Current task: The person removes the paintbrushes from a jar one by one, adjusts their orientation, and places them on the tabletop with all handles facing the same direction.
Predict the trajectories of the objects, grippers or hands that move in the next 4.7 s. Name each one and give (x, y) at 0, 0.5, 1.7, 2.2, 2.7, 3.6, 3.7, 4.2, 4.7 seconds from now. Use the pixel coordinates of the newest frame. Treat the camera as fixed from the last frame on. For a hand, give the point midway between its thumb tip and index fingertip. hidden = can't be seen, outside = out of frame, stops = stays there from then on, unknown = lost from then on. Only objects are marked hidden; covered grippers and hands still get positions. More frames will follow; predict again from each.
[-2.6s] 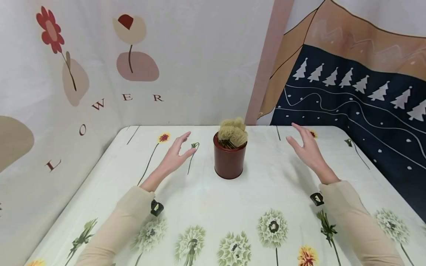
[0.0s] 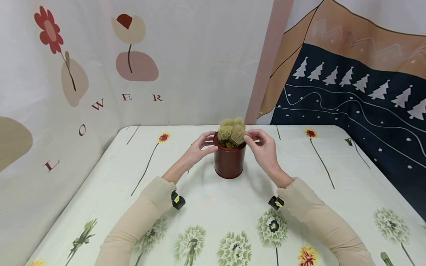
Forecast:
medium orange-handled paintbrush: (237, 137) (242, 136) (269, 120) (277, 120) (277, 124) (267, 144) (267, 146) (264, 154) (263, 158)
right hand: (240, 135) (254, 126) (290, 101) (298, 99) (291, 105) (275, 121) (273, 122) (265, 130) (262, 133)

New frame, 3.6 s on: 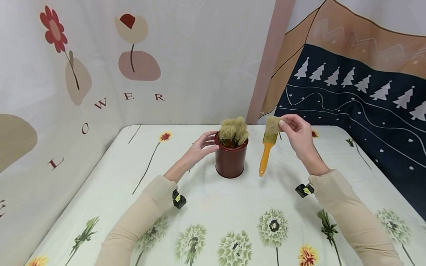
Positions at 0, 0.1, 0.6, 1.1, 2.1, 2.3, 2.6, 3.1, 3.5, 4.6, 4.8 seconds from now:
medium orange-handled paintbrush: (268, 143) (268, 146) (265, 154) (264, 158) (260, 160) (259, 161) (259, 163) stops
right hand: (276, 121) (274, 122) (266, 130) (263, 133) (257, 139) (257, 141) (257, 143) (256, 146) (258, 146) (249, 124) (246, 121)

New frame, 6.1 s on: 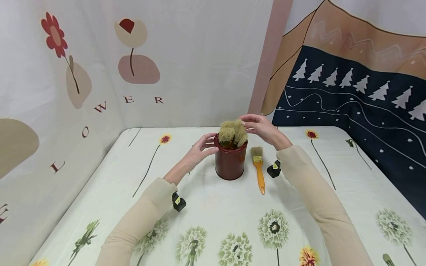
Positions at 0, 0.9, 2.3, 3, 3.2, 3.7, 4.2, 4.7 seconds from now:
narrow orange-handled paintbrush: (239, 127) (240, 124) (244, 118) (250, 114) (253, 111) (266, 103) (278, 101) (282, 111)
right hand: (234, 122) (239, 116) (249, 103) (261, 93) (267, 89) (285, 81) (297, 81) (296, 89)

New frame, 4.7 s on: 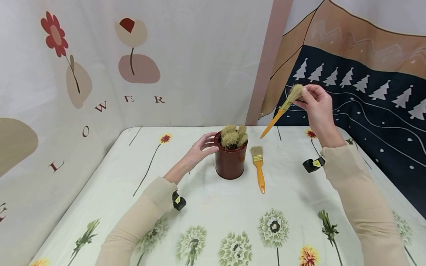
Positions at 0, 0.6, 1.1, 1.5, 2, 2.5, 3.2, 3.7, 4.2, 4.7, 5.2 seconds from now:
narrow orange-handled paintbrush: (282, 110) (285, 126) (286, 136) (283, 148) (281, 157) (278, 162) (276, 167) stops
right hand: (296, 89) (290, 101) (288, 113) (282, 123) (276, 133) (272, 140) (270, 146) (271, 148) (273, 145) (268, 136) (261, 132)

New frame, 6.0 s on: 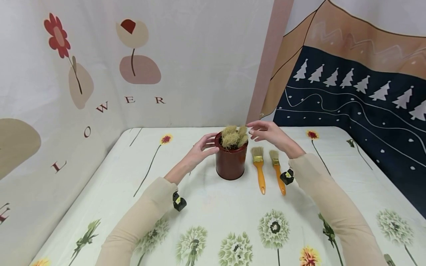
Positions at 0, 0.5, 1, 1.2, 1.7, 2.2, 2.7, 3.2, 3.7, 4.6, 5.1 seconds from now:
wide orange-handled paintbrush: (242, 132) (242, 132) (242, 132) (242, 132) (242, 132) (243, 131) (246, 126) (250, 123) (253, 120) (270, 110) (281, 119)
right hand: (244, 129) (239, 128) (239, 129) (240, 130) (241, 129) (242, 124) (246, 116) (254, 107) (263, 99) (283, 86) (288, 91)

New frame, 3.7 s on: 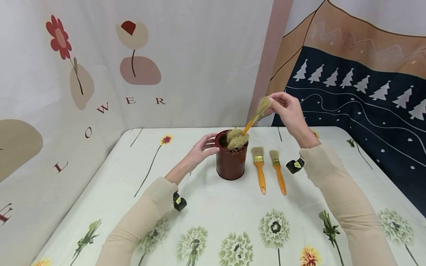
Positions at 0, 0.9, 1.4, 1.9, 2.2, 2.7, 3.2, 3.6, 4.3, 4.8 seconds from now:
wide orange-handled paintbrush: (254, 120) (270, 110) (281, 119) (285, 129) (287, 135) (292, 145) (296, 155) (298, 161) (299, 166) (296, 168)
right hand: (263, 99) (283, 86) (288, 91) (288, 100) (286, 106) (289, 118) (291, 129) (290, 135) (290, 142) (287, 145)

